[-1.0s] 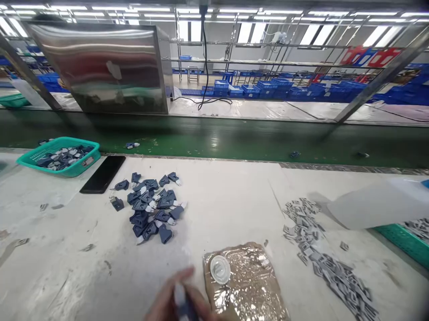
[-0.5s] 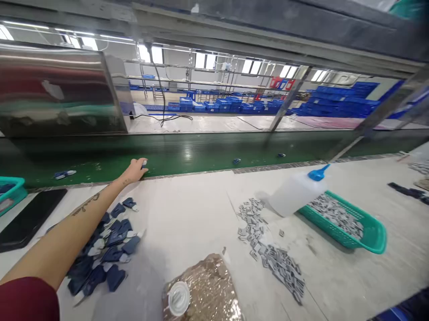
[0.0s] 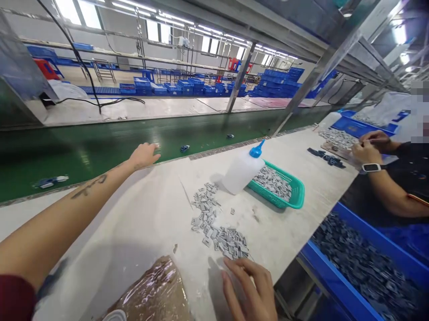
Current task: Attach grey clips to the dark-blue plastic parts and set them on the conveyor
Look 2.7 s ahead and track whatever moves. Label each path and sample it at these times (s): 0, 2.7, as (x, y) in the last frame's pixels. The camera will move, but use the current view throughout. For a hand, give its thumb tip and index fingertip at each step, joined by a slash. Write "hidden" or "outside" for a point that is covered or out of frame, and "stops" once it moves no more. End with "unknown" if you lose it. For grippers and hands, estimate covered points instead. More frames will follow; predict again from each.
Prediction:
dark-blue plastic part with grey tip: (185, 148) outside
left hand: (160, 155)/(157, 149) outside
right hand: (228, 269)/(222, 257) outside

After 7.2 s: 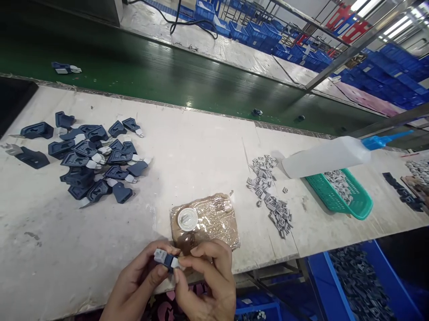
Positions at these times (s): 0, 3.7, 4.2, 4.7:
dark-blue plastic part with grey tip: (166, 259) (101, 74) stops
pair of dark-blue plastic parts: hidden (254, 99) (214, 173) (157, 278)
small grey clip: hidden (257, 224) (235, 246) (196, 256)
left hand: (167, 258)/(173, 245) (249, 106)/(236, 101) unknown
right hand: (186, 262)/(180, 264) (261, 229)/(265, 223) (240, 250)/(241, 244) (202, 258)/(197, 253)

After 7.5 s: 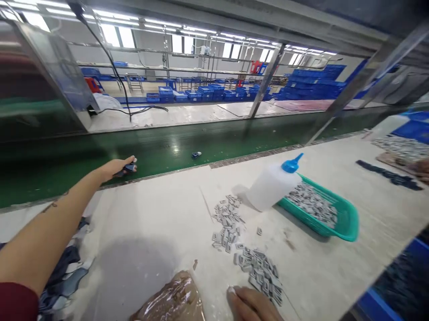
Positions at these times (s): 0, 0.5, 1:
pair of dark-blue plastic parts: (130, 166) (125, 168) (109, 171)
left hand: (137, 161)/(134, 166) (130, 164)/(130, 168) (170, 158)/(167, 150)

